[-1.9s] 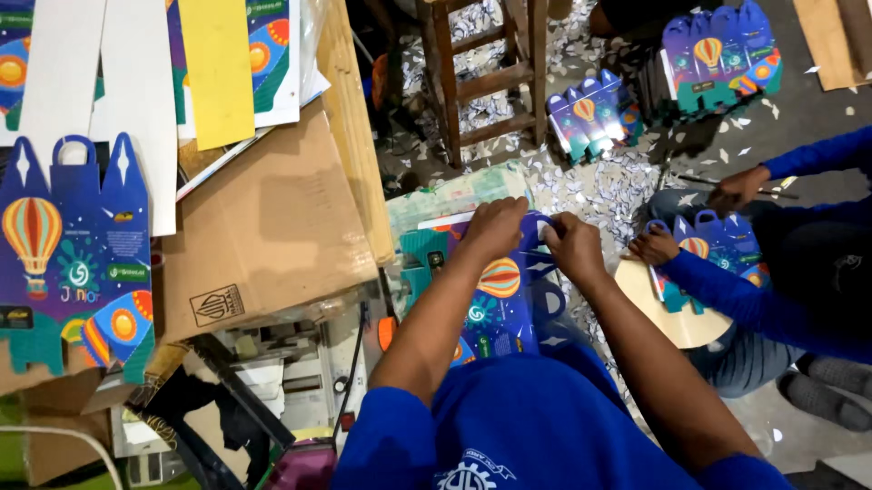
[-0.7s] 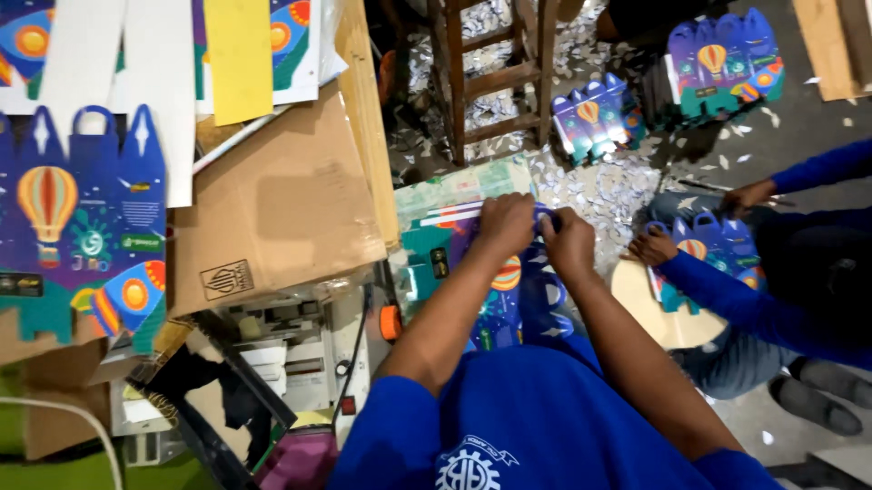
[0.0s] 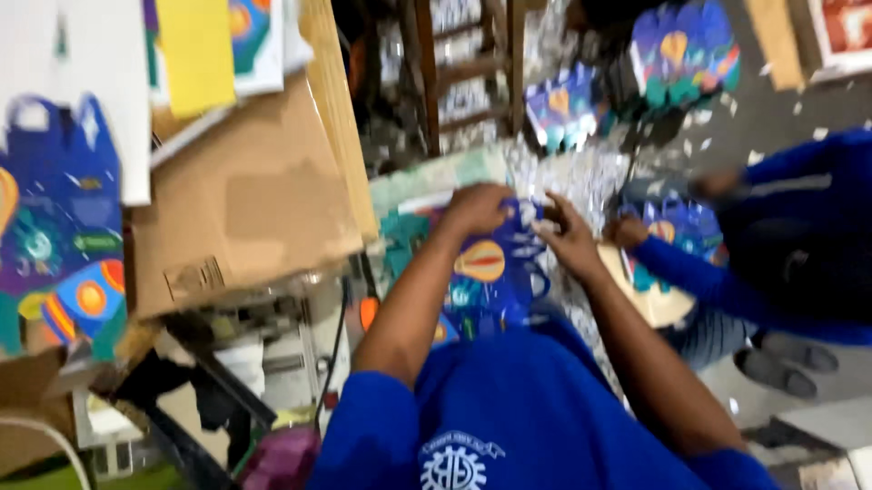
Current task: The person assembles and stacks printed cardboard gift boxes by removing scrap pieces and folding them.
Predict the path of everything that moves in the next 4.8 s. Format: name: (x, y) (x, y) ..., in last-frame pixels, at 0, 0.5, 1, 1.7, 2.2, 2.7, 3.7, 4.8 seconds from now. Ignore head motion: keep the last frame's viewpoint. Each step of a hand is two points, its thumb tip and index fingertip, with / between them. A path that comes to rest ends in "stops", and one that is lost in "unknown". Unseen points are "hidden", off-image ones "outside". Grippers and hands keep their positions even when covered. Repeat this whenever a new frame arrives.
left hand: (508, 216)/(508, 202) (506, 211)/(508, 189) (516, 217)/(519, 207) (507, 221)/(508, 203) (504, 225)/(504, 209) (506, 222)/(505, 206) (511, 199)/(504, 187) (505, 208)/(502, 182)
right hand: (534, 232)/(546, 205) (524, 251)/(523, 238) (526, 240)/(529, 237) (549, 252)/(527, 242) (533, 261)/(521, 253) (528, 267)/(517, 253) (542, 269)/(542, 267) (551, 296)/(555, 279)

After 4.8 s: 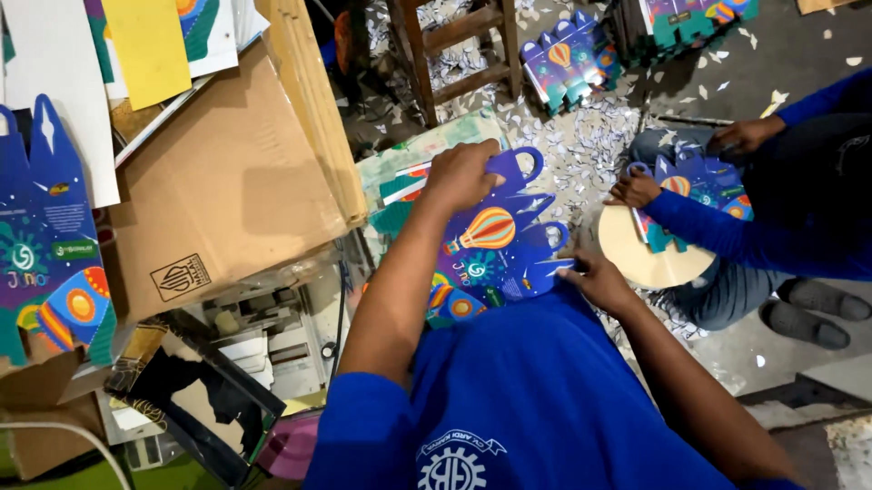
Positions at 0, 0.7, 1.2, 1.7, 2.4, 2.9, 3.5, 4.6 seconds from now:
purple balloon-print cardboard box blanks: (484, 249) (494, 250) (483, 243) (473, 246) (504, 265) (486, 251) (507, 211) (430, 187)
left hand: (501, 182)/(496, 155) (520, 194)/(514, 174) (493, 178)/(489, 147) (474, 176)/(463, 153) (518, 222)/(517, 195) (487, 180)/(475, 156) (420, 217)/(395, 200) (311, 301)/(289, 276)
right hand: (559, 269)/(563, 251) (567, 270)/(568, 266) (576, 270)/(567, 257) (570, 265)/(567, 268) (562, 263)/(558, 250) (572, 270)/(563, 265) (589, 224)/(594, 207) (566, 164)/(570, 138)

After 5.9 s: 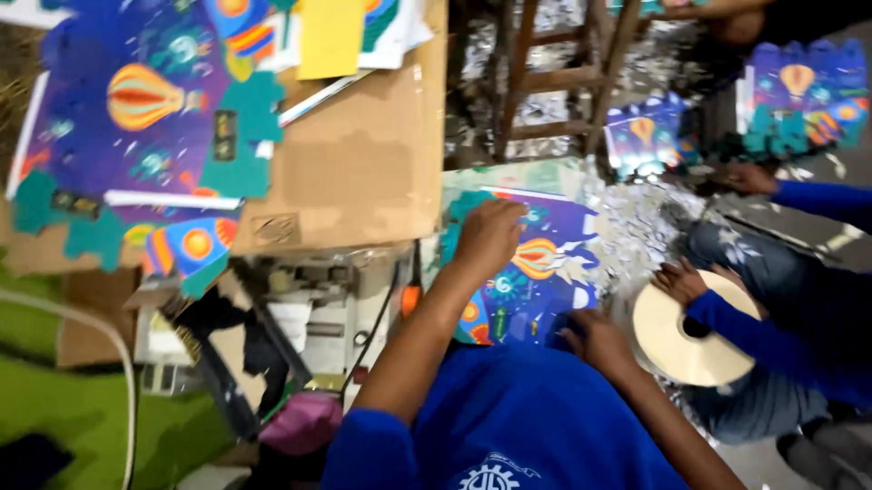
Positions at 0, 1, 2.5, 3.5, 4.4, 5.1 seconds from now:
purple balloon-print cardboard box blanks: (525, 272) (525, 272) (525, 272) (515, 287) stops
left hand: (513, 224)/(517, 211) (538, 239)/(542, 208) (540, 226)/(542, 207) (550, 238)/(550, 214) (542, 232)/(541, 211) (551, 228)/(556, 215)
right hand: (565, 330)/(569, 313) (580, 248)/(600, 229) (585, 238)/(579, 213) (585, 233)/(588, 233) stops

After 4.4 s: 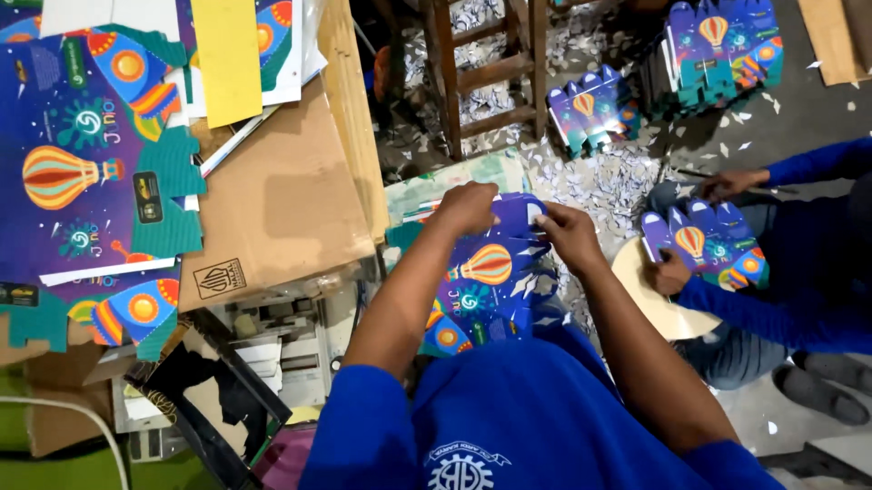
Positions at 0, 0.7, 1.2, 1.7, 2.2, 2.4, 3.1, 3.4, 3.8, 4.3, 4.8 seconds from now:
left hand: (496, 223)/(492, 202) (503, 217)/(505, 204) (511, 222)/(509, 210) (509, 219)/(507, 207) (505, 219)/(505, 205) (507, 226)/(509, 211) (505, 224)/(506, 202) (517, 235)/(524, 221) (518, 240)/(525, 224) (508, 232)/(510, 209) (509, 232)/(510, 210)
right hand: (537, 221)/(536, 209) (538, 219)/(538, 213) (539, 213)/(550, 208) (539, 214)/(552, 215) (556, 214)/(541, 199) (541, 228)/(531, 215) (541, 262)/(539, 256) (541, 251)/(541, 246) (539, 249)/(542, 243) (539, 259)/(545, 239) (538, 262)/(538, 249)

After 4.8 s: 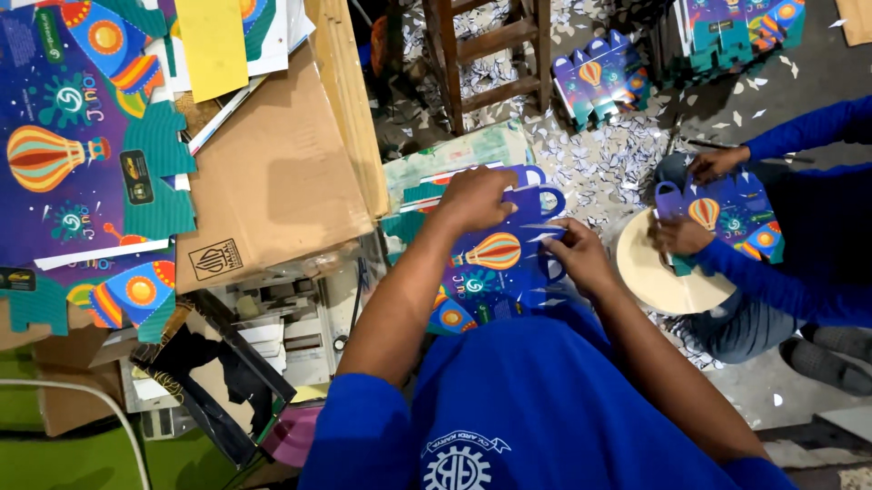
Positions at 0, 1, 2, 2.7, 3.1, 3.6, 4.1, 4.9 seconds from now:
purple balloon-print cardboard box blanks: (486, 268) (486, 268) (486, 267) (503, 258) (506, 259) (502, 260) (497, 254) (502, 264)
left hand: (513, 213)/(514, 189) (513, 212)/(514, 192) (510, 210)/(509, 188) (525, 198)/(523, 175) (538, 211)/(541, 194) (526, 200)/(521, 169) (492, 200)/(495, 173) (497, 214)/(500, 187)
right hand: (544, 243)/(544, 229) (547, 237)/(556, 214) (543, 244)/(541, 222) (573, 253)/(573, 246) (571, 251)/(578, 249) (571, 255)/(571, 246) (572, 255)/(576, 245) (574, 282)/(585, 256)

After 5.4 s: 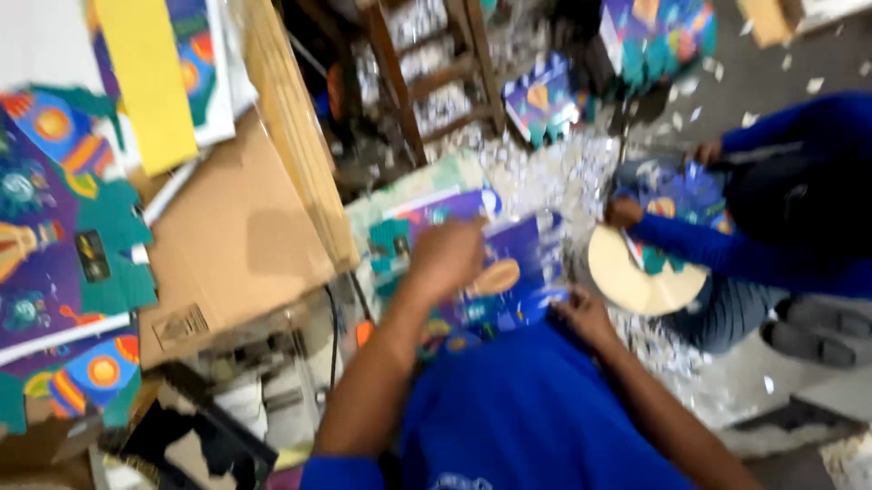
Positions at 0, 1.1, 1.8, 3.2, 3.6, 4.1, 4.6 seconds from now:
purple balloon-print cardboard box blanks: (490, 289) (502, 293) (484, 231) (523, 309) (257, 182) (9, 248) outside
left hand: (487, 252)/(481, 227) (488, 254)/(480, 237) (411, 264)/(402, 252) (419, 347)/(408, 329) (187, 313)/(172, 307) (46, 283)/(70, 288) (64, 289)/(42, 309)
right hand: (552, 304)/(554, 300) (576, 294)/(566, 288) (543, 235)/(545, 227) (587, 254)/(574, 252) (634, 110)/(635, 103) (613, 209)/(598, 206) (556, 259)/(550, 257)

